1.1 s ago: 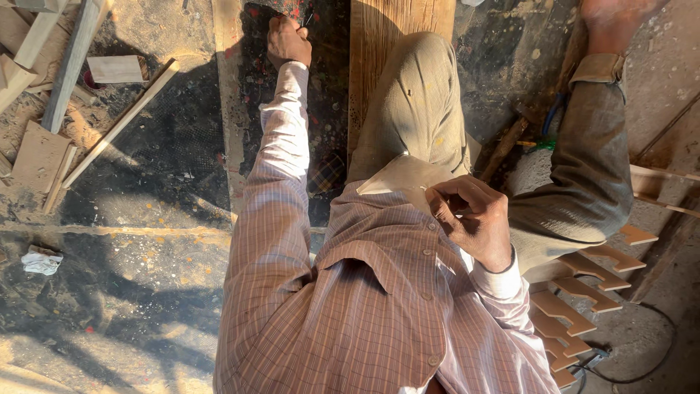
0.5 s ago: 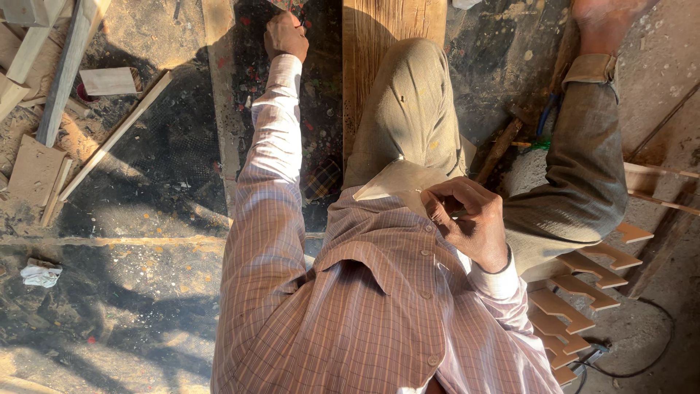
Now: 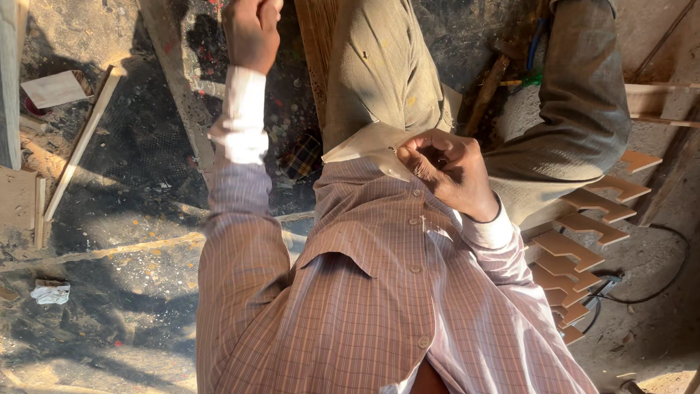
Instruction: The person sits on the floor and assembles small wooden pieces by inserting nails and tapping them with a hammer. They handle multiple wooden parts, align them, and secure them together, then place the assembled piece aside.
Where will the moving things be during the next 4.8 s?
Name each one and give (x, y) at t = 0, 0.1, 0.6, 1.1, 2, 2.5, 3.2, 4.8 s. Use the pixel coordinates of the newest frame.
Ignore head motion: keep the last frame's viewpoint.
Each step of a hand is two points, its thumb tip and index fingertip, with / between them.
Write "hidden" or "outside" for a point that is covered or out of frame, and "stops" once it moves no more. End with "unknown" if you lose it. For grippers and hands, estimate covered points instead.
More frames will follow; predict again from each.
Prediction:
small clear plastic bag: (370, 147) (369, 145) (382, 151) (392, 150) (380, 129) outside (129, 20) (129, 20)
dark plaid cloth with magenta lining: (301, 155) (301, 155) (301, 155) (301, 155) (301, 155) (301, 155) (301, 155) (402, 123)
right hand: (406, 154)/(405, 149) (403, 154)/(401, 146) (404, 163)/(404, 131) (404, 165)/(405, 128) (457, 120)/(456, 93) (459, 99)/(457, 84) (449, 99)/(447, 87) (445, 130)/(441, 114)

